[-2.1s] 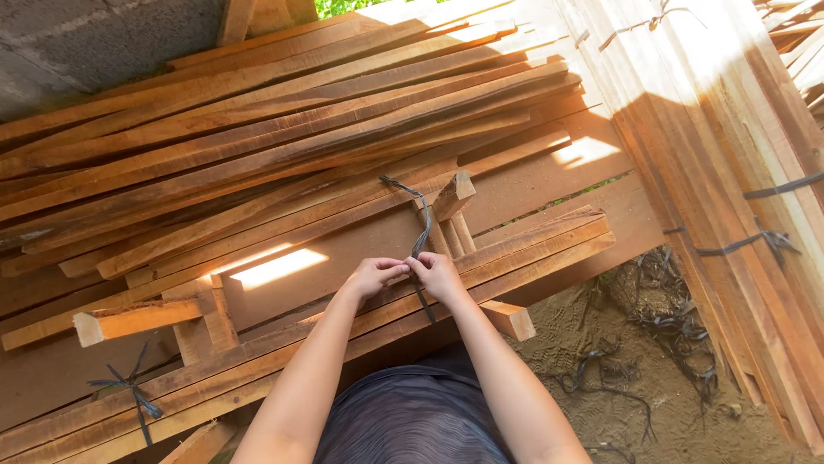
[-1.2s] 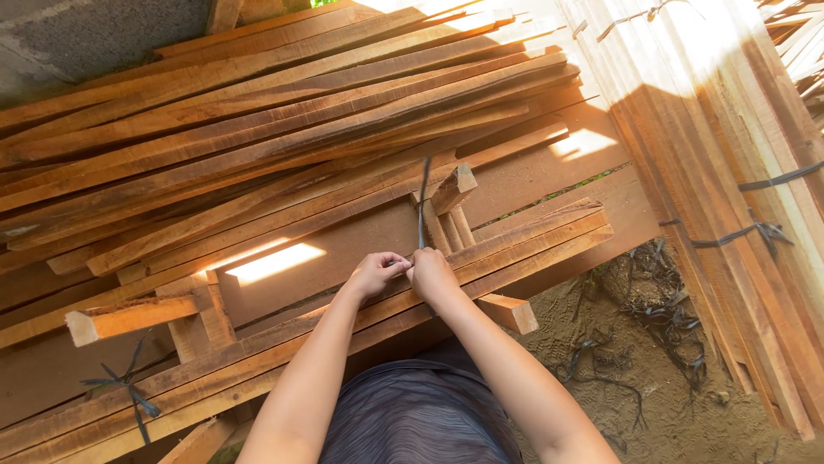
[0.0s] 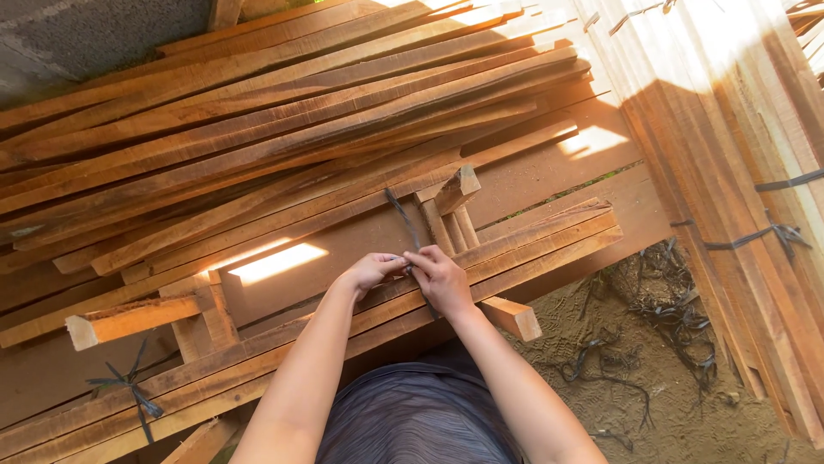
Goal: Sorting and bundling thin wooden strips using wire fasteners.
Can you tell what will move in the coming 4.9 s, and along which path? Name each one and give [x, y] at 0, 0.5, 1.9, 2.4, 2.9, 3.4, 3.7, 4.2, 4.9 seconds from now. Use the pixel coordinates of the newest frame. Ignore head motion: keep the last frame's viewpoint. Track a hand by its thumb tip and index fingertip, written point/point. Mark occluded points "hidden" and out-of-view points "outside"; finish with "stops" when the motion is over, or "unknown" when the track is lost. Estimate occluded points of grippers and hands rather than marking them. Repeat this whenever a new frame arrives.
black tie strap: [415, 254] [409, 263] [417, 264] [411, 264] [412, 268] [413, 278] stops
left hand: [406, 262]/[408, 262] [400, 257]/[392, 255] [411, 250]/[416, 258] [405, 248]/[411, 253] [402, 245]/[408, 250] [400, 244]/[406, 247] [371, 260]/[363, 257] [348, 369]/[332, 308] [344, 365]/[332, 306]
right hand: [416, 271]/[406, 259] [423, 288]/[415, 287] [413, 284]/[420, 292] [407, 283]/[417, 283] [415, 299]/[423, 299] [414, 324]/[423, 314] [397, 319]/[402, 291] [398, 356]/[374, 295] [395, 352]/[375, 294]

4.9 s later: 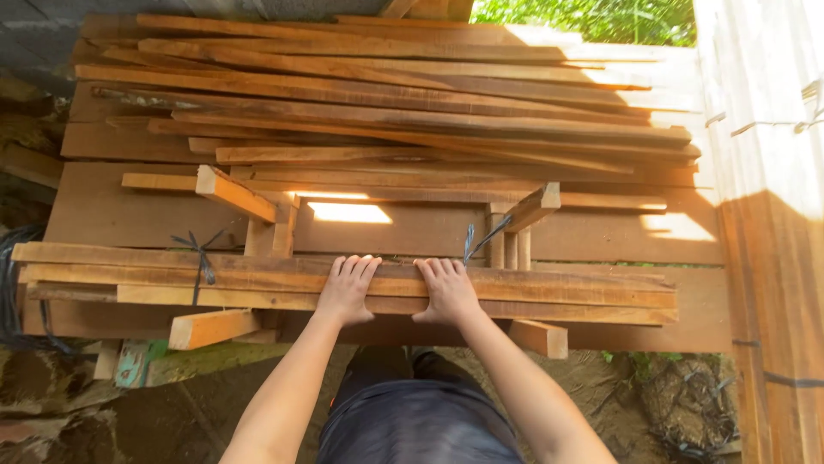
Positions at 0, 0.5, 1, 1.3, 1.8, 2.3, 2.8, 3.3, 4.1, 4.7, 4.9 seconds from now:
bundle of wooden strips: [358, 287] [346, 282] [333, 279] [328, 278] [328, 295] [336, 295] [364, 292] [371, 294] [355, 293] [306, 291] [309, 294]
black tie strap: [467, 255] [459, 247] [446, 241] [451, 258] [453, 300] [453, 304] [481, 307] [497, 303] [485, 307] [409, 292] [406, 295]
left hand: [364, 314]/[378, 257] [365, 292]/[353, 261] [347, 286]/[336, 263] [343, 296]/[331, 259] [316, 310]/[326, 273] [362, 282]/[340, 277] [510, 284]/[483, 287] [509, 275]/[489, 286] [482, 292]/[482, 277] [253, 308]/[278, 312] [212, 272]/[251, 287]
right hand: [415, 320]/[420, 262] [394, 303]/[420, 272] [382, 294]/[412, 270] [390, 302]/[412, 256] [401, 321]/[405, 274] [382, 310]/[393, 284] [489, 289]/[476, 293] [502, 279]/[485, 286] [466, 309]/[462, 326] [281, 295]/[295, 270] [237, 292]/[268, 276]

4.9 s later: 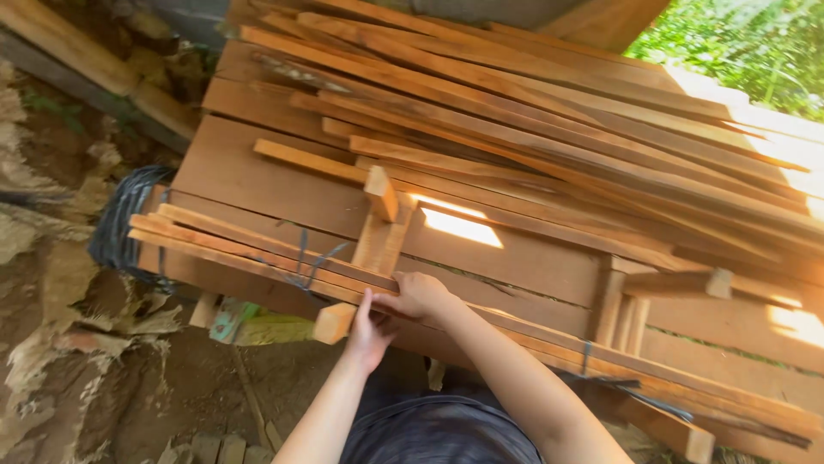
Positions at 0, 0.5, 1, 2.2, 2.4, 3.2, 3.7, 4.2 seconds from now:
bundle of wooden strips: [431, 313] [425, 310] [430, 309] [466, 302] [461, 306] [480, 326] [493, 331] [508, 332]
black tie strap: [585, 370] [573, 360] [580, 365] [580, 343] [576, 349] [591, 358] [586, 375] [587, 373]
left hand: [365, 278]/[379, 293] [357, 261]/[377, 280] [365, 260]/[378, 279] [428, 290]/[427, 297] [425, 290]/[425, 300] [450, 321]/[448, 341] [623, 368]/[603, 334] [647, 362]/[613, 342]
right hand: [375, 299]/[395, 284] [377, 289]/[390, 287] [375, 285]/[382, 285] [463, 334]/[491, 283] [468, 327]/[490, 294] [513, 319]/[520, 311] [635, 387]/[598, 389] [633, 367]/[593, 378]

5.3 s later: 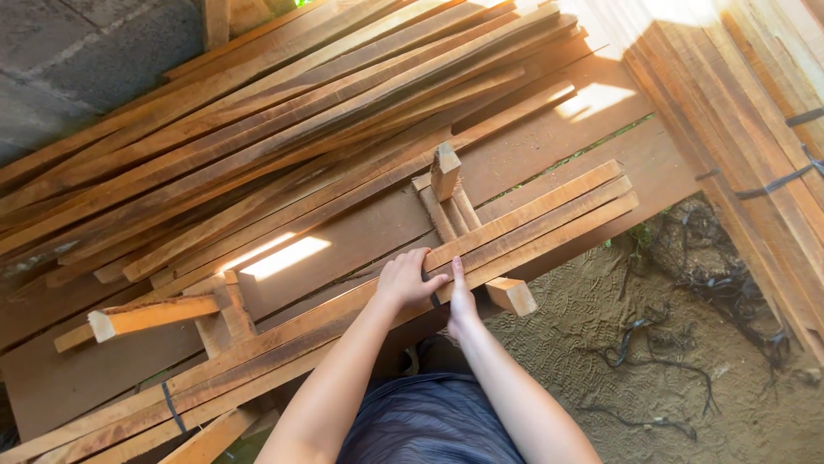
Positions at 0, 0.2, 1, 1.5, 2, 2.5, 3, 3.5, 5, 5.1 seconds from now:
bundle of wooden strips: [335, 325] [316, 340] [280, 354] [280, 351] [266, 360] [274, 355] [291, 372] [315, 369] [304, 375] [303, 371]
black tie strap: [434, 298] [423, 290] [394, 294] [389, 286] [390, 326] [386, 281] [415, 315] [439, 314] [426, 321] [425, 317]
left hand: [442, 279]/[427, 252] [397, 310]/[395, 298] [204, 387]/[250, 375] [207, 387]/[244, 376] [191, 385]/[241, 378] [201, 402]/[241, 374] [313, 420]/[320, 428] [436, 282]/[429, 278] [270, 399]/[289, 394] [239, 407]/[269, 405]
right hand: [458, 254]/[453, 276] [445, 308]/[445, 304] [243, 375]/[273, 348] [249, 364]/[278, 340] [298, 331]/[322, 320] [311, 344]/[330, 306] [345, 368]/[340, 320] [449, 326]/[445, 329] [273, 384]/[275, 353] [251, 396]/[262, 364]

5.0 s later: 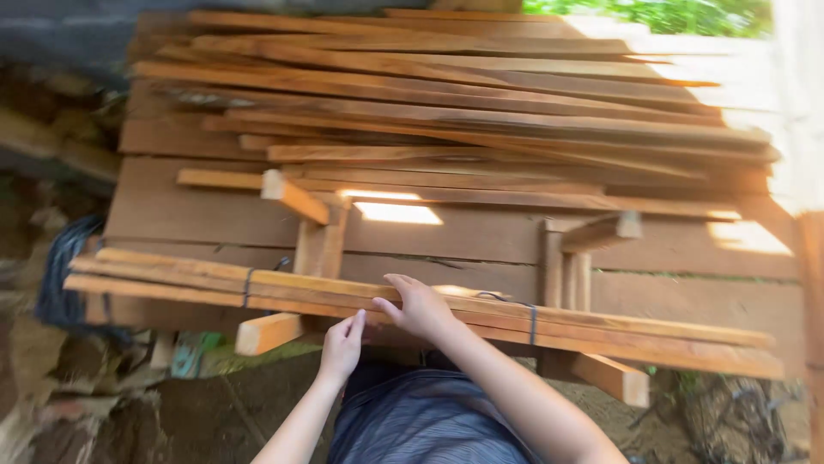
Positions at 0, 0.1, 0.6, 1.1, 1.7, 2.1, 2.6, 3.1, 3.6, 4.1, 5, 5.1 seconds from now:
bundle of wooden strips: [406, 309] [401, 306] [384, 307] [389, 308] [388, 315] [390, 314] [395, 283] [398, 298] [409, 307] [418, 313] [432, 312] [427, 311]
black tie strap: [533, 324] [530, 320] [509, 319] [509, 305] [514, 298] [512, 274] [511, 243] [518, 278] [523, 281] [532, 293] stops
left hand: [366, 313]/[377, 318] [338, 305]/[351, 319] [304, 276]/[329, 296] [310, 273]/[341, 295] [336, 293]/[362, 304] [338, 296]/[361, 306] [354, 270]/[366, 293] [353, 298]/[374, 303] [353, 312]/[372, 315] [491, 330]/[484, 313] [507, 346]/[511, 282] [501, 346]/[507, 282]
right hand: [380, 302]/[387, 278] [352, 301]/[364, 281] [323, 302]/[346, 300] [328, 307]/[345, 301] [399, 288]/[422, 299] [399, 288]/[426, 294] [389, 259]/[427, 272] [396, 282]/[436, 286] [400, 305]/[435, 289] [505, 343]/[494, 359] [558, 308]/[533, 305] [559, 309]/[532, 308]

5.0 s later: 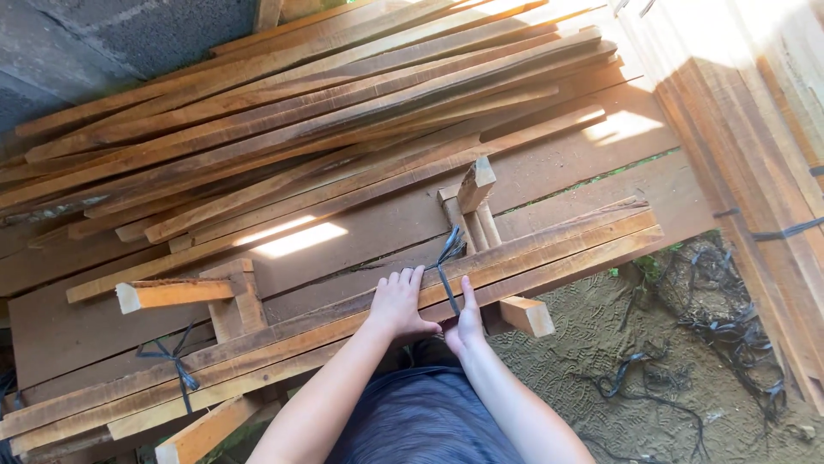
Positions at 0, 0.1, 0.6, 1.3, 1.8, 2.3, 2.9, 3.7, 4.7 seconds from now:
bundle of wooden strips: [354, 329] [351, 329] [331, 344] [303, 340] [298, 340] [300, 341] [306, 347] [319, 341] outside
black tie strap: [440, 267] [440, 268] [430, 274] [402, 272] [399, 269] [405, 261] [414, 260] [420, 255] outside
left hand: [436, 329]/[420, 266] [433, 330]/[418, 268] [364, 337]/[362, 329] [195, 369]/[256, 364] [199, 366]/[257, 360] [198, 368]/[256, 366] [195, 375]/[256, 376] [218, 375]/[253, 357] outside/[376, 428]
right hand: [468, 274]/[451, 278] [470, 274]/[452, 281] [383, 333]/[381, 330] [279, 342]/[320, 323] [278, 340]/[322, 316] [301, 337]/[317, 310] [360, 325]/[380, 305] [353, 321]/[379, 303] outside/[628, 416]

